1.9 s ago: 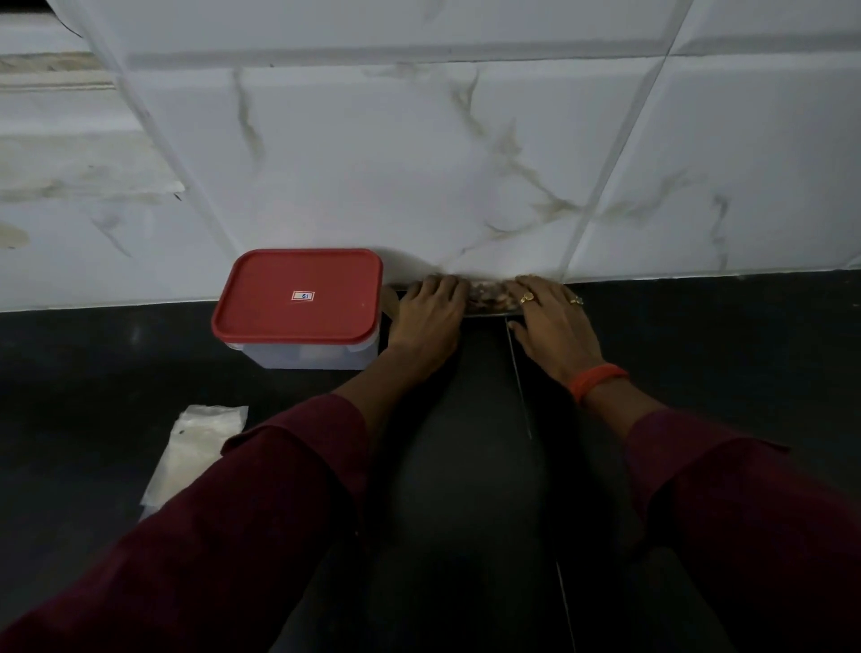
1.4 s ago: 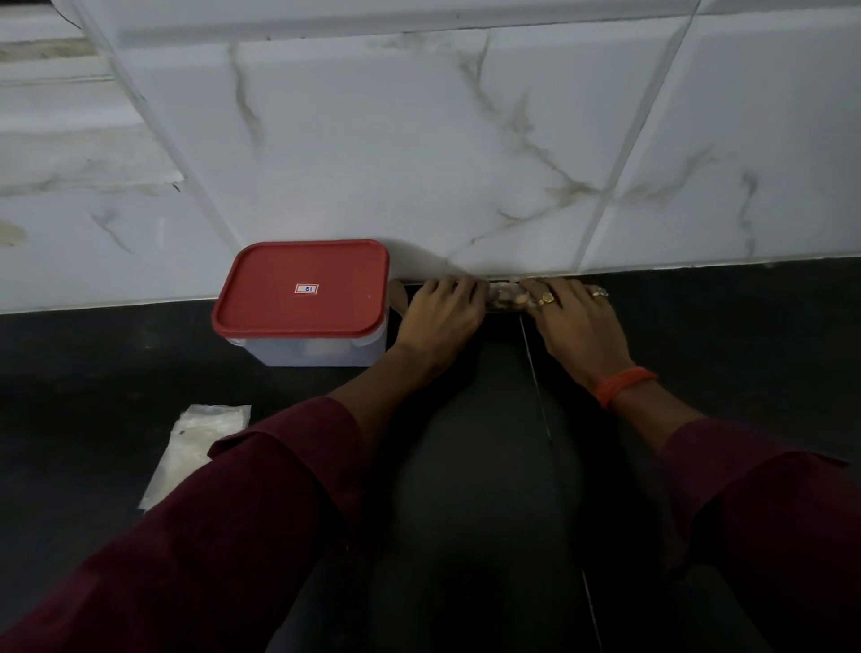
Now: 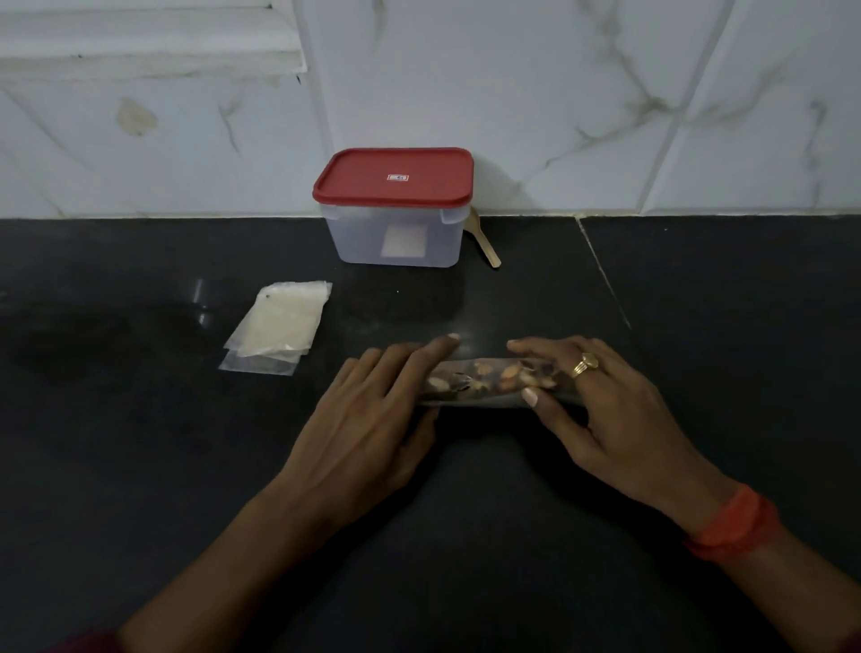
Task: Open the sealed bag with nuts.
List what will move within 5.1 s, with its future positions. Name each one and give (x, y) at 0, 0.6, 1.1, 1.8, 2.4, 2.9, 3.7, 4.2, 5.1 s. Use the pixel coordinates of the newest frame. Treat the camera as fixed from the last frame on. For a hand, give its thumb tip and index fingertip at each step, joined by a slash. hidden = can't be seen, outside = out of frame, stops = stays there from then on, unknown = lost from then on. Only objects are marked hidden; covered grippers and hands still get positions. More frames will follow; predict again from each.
clear zip bag of nuts: (482, 381) (482, 386) (478, 380) (485, 421) (486, 453) (486, 445) (480, 406) (497, 328) (480, 268)
left hand: (439, 413)/(447, 334) (432, 427)/(434, 377) (436, 429)/(437, 395) (488, 477)/(443, 445) (476, 529)/(460, 518) (482, 508)/(466, 490) (412, 421)/(339, 423) (450, 278)/(443, 296) (369, 171)/(390, 184)
right hand: (533, 392)/(516, 341) (523, 430)/(521, 395) (514, 439)/(512, 391) (515, 475)/(507, 442) (518, 541)/(517, 515) (494, 528)/(490, 485) (597, 358)/(631, 363) (559, 267)/(585, 263) (617, 185)/(630, 202)

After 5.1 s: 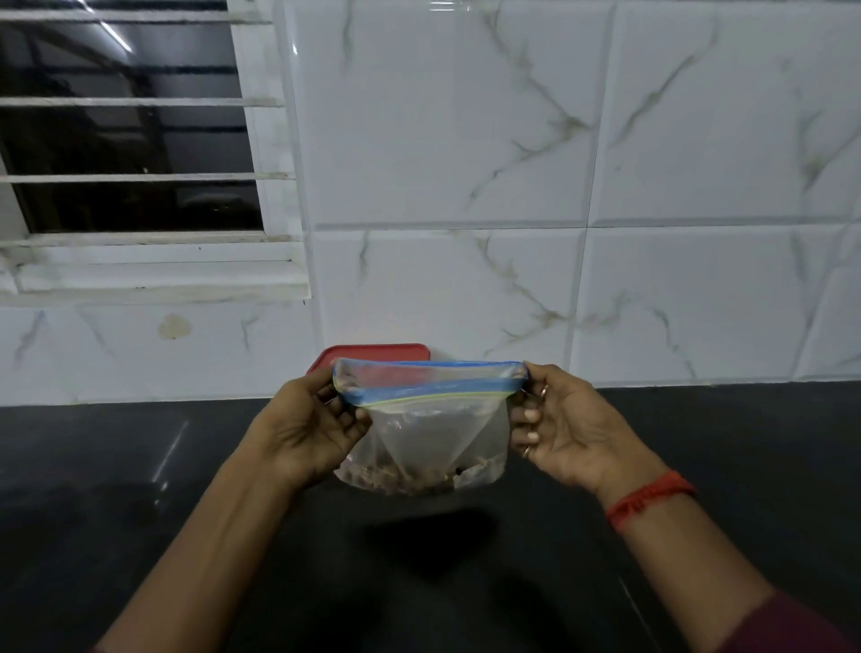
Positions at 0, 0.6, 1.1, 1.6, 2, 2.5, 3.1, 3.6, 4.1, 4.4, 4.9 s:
clear zip bag of nuts: (426, 428) (436, 442) (435, 439) (435, 445) (432, 468) (434, 460) (437, 458) (427, 471) stops
left hand: (350, 364)/(363, 372) (395, 406)/(392, 385) (384, 407)/(390, 383) (376, 395)/(383, 383) (371, 402)/(366, 441) (387, 397)/(378, 433) (365, 429)/(347, 410) (362, 413)/(394, 417) (357, 417)/(350, 395) (367, 408)/(358, 435) (368, 412)/(379, 430)
right hand: (512, 370)/(517, 380) (486, 391)/(484, 383) (496, 397)/(525, 375) (505, 395)/(513, 374) (492, 395)/(482, 421) (495, 382)/(483, 402) (514, 382)/(529, 375) (516, 395)/(481, 398) (492, 402)/(502, 384) (493, 395)/(501, 427) (496, 417)/(476, 416)

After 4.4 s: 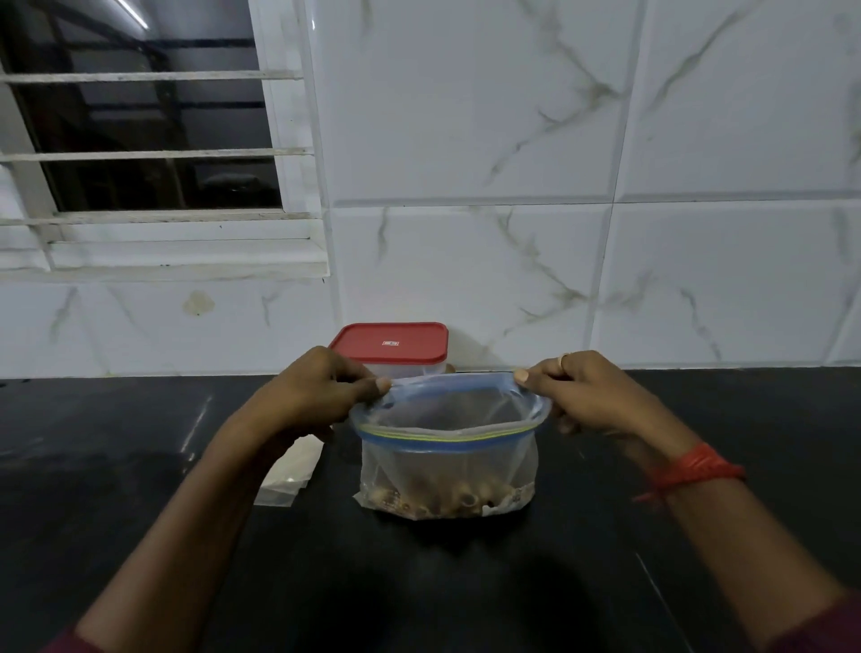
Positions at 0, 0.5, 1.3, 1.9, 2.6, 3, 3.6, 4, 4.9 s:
clear zip bag of nuts: (448, 448) (449, 447) (452, 434) (455, 424) (443, 427) (446, 444) (448, 451) (447, 458) (449, 443)
left hand: (387, 383)/(379, 409) (389, 386)/(399, 405) (391, 406)/(397, 377) (371, 405)/(368, 369) (385, 381)/(382, 370) (388, 403)/(373, 379) (374, 408)/(393, 415) (375, 452)/(411, 426) (385, 396)/(397, 408)
right hand: (513, 372)/(521, 403) (516, 393)/(497, 392) (509, 393)/(515, 382) (545, 407)/(526, 375) (530, 367)/(522, 365) (512, 405)/(512, 376) (508, 404)/(509, 380) (523, 433)/(503, 412) (518, 383)/(525, 406)

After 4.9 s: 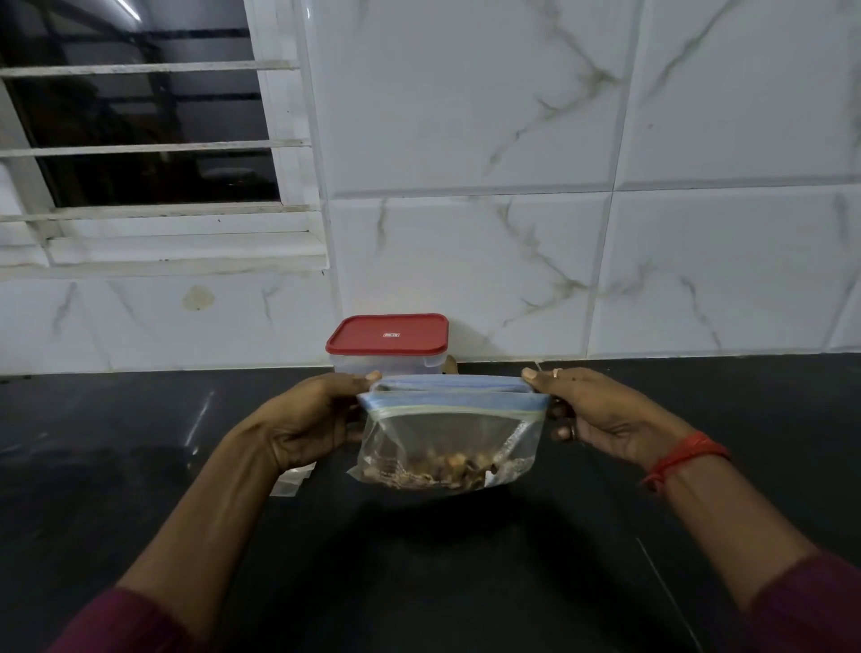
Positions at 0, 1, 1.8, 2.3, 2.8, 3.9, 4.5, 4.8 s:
clear zip bag of nuts: (451, 432) (459, 434) (457, 411) (459, 432) (455, 453) (459, 450) (456, 464) (457, 466)
left hand: (387, 386)/(399, 398) (387, 414)/(405, 398) (384, 415)/(377, 377) (407, 389)/(412, 401) (407, 432)/(413, 413) (402, 420)/(393, 403) (409, 430)/(413, 423) (431, 431)/(427, 431)
right hand: (519, 372)/(526, 394) (524, 394)/(513, 400) (535, 405)/(551, 371) (528, 371)/(534, 380) (493, 423)/(488, 411) (514, 406)/(511, 397) (465, 425)/(459, 411) (466, 436)/(464, 422)

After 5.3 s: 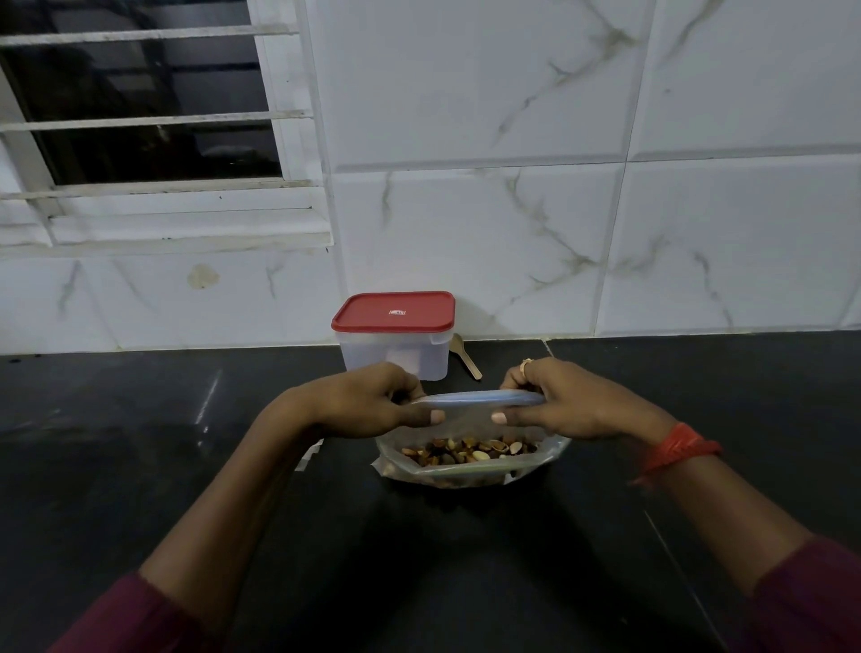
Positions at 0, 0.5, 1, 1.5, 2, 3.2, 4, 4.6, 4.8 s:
clear zip bag of nuts: (468, 440) (461, 432) (455, 420) (458, 432) (458, 433) (463, 418) (470, 398) (471, 403) (474, 408)
left hand: (442, 415)/(423, 427) (396, 401)/(385, 393) (393, 373)/(404, 393) (405, 418)/(411, 397) (407, 408)/(382, 430) (404, 371)/(403, 389) (405, 368)/(407, 388) (405, 402)/(415, 394) (406, 415)/(420, 398)
right hand: (491, 418)/(498, 409) (520, 412)/(532, 372) (524, 403)/(507, 395) (528, 427)/(502, 396) (512, 397)/(525, 389) (524, 399)/(523, 396) (534, 366)/(530, 383) (545, 390)/(540, 349) (545, 400)/(544, 352)

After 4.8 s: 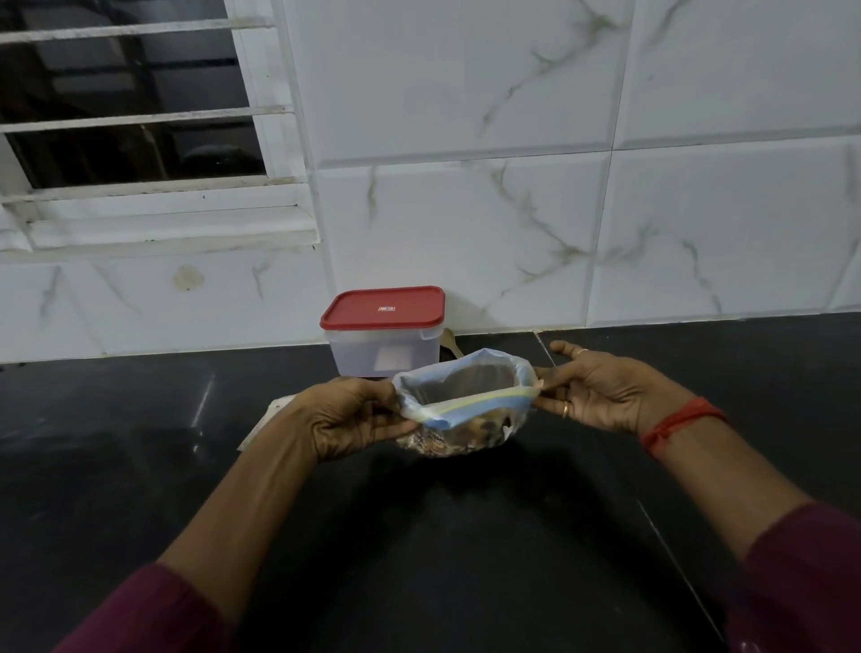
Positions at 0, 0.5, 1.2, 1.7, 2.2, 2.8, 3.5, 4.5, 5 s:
clear zip bag of nuts: (465, 403) (464, 390) (459, 404) (452, 408) (454, 396) (452, 387) (460, 437) (460, 419) (457, 424)
left hand: (396, 412)/(410, 394) (401, 409)/(402, 365) (399, 409)/(412, 383) (410, 415)/(385, 391) (414, 403)/(407, 393) (393, 385)/(394, 385) (424, 441)/(435, 440) (414, 445)/(418, 386) (392, 352)/(388, 344)
right hand: (535, 392)/(535, 344) (546, 386)/(563, 342) (529, 404)/(528, 366) (507, 398)/(501, 408) (506, 401)/(497, 387) (514, 369)/(506, 376) (500, 429)/(481, 419) (502, 437)/(488, 380) (484, 356)/(484, 359)

